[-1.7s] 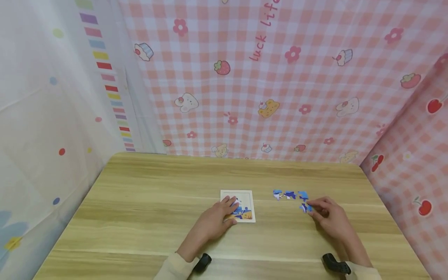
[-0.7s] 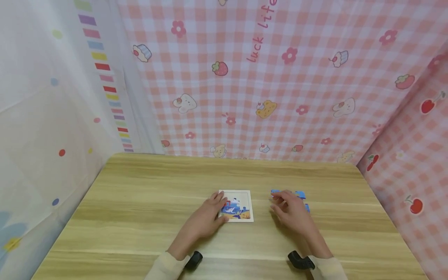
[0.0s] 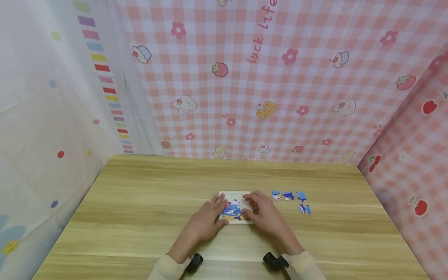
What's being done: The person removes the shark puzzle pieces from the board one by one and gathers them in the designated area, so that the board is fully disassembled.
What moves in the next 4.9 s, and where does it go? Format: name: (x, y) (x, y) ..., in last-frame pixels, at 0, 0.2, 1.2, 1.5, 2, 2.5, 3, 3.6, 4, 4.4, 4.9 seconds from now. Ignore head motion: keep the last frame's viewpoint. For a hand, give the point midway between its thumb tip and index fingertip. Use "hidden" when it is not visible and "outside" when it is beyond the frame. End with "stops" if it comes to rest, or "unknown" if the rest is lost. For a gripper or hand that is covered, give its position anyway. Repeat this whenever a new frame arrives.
light blue and white shark puzzle piece: (235, 207) (235, 207) (235, 207) (235, 208) (235, 207) (236, 207) (235, 207) (236, 206) (248, 204) (263, 203) (281, 203)
right hand: (241, 201) (237, 202) (234, 203) (234, 203) (234, 203) (233, 203) (233, 203) (233, 201) (245, 201) (259, 200) (277, 200)

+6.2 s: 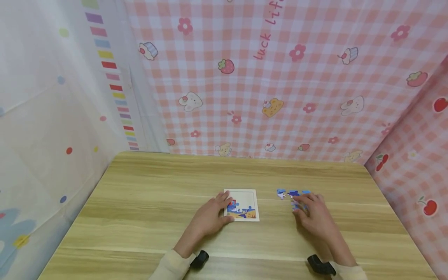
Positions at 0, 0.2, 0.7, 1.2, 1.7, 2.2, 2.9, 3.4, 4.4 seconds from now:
blue puzzle piece with red patch: (232, 205) (232, 205) (232, 205) (232, 205) (232, 206) (232, 205) (235, 204) (253, 200) (283, 204)
right hand: (289, 200) (282, 199) (261, 199) (239, 200) (234, 202) (233, 202) (237, 199) (254, 197) (284, 200)

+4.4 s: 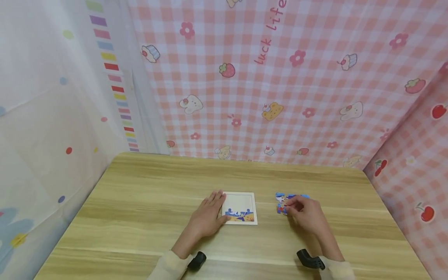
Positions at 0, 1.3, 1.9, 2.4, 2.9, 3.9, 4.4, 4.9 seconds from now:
orange and blue corner puzzle piece: (249, 217) (249, 217) (249, 217) (247, 218) (248, 218) (248, 216) (250, 216) (259, 214)
right hand: (283, 204) (276, 202) (257, 206) (246, 210) (244, 212) (245, 211) (248, 210) (258, 208)

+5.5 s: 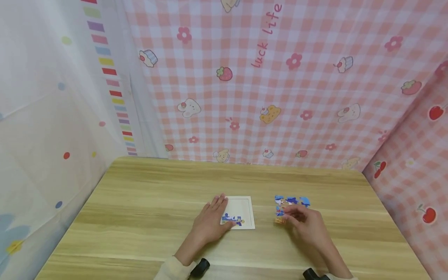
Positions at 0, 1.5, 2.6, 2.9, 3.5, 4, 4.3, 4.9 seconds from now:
orange and blue corner puzzle piece: (280, 217) (314, 229) stops
right hand: (280, 212) (309, 221) (279, 212) (266, 210) (243, 214) (236, 218) stops

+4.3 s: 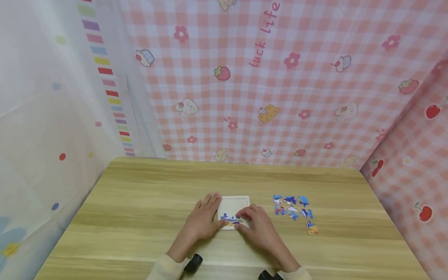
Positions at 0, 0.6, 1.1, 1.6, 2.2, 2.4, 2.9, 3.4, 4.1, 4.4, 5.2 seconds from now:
dark blue and yellow edge puzzle piece: (234, 221) (235, 220) (237, 217) (254, 218) (284, 218) (290, 222) (294, 225) (296, 225) hidden hidden (296, 226)
right hand: (235, 218) (234, 217) (240, 214) (256, 215) (286, 215) (291, 217) (294, 218) (295, 219) (283, 213) (268, 211) (227, 216)

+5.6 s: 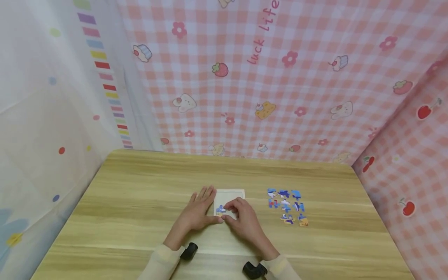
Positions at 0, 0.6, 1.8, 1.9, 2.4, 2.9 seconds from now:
blue and sandy corner puzzle piece: (221, 210) (222, 209) (252, 211) (256, 212) (272, 217) (274, 217)
right hand: (222, 209) (222, 207) (250, 209) (254, 209) (270, 213) (271, 211)

